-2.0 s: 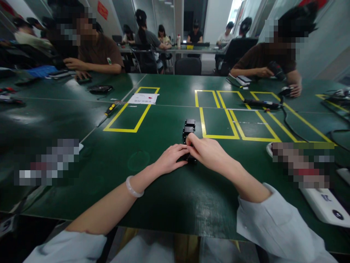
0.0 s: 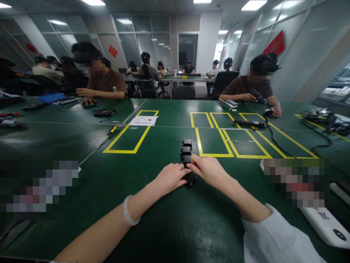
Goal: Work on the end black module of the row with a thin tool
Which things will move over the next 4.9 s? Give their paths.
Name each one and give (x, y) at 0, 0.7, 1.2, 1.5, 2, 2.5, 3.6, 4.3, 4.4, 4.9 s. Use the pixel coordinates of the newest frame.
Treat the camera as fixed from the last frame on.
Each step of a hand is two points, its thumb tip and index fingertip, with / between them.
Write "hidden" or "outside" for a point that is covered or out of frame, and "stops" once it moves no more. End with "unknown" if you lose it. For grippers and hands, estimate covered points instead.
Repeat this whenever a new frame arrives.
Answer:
right hand: (189, 165)/(193, 165) (190, 161)/(195, 163) (193, 163)/(195, 162) (193, 162)/(196, 163) (191, 163)/(195, 163) (191, 162)/(195, 163) (198, 164)/(199, 160) (199, 164)/(200, 164) (201, 164)/(199, 162) (200, 165)/(201, 166)

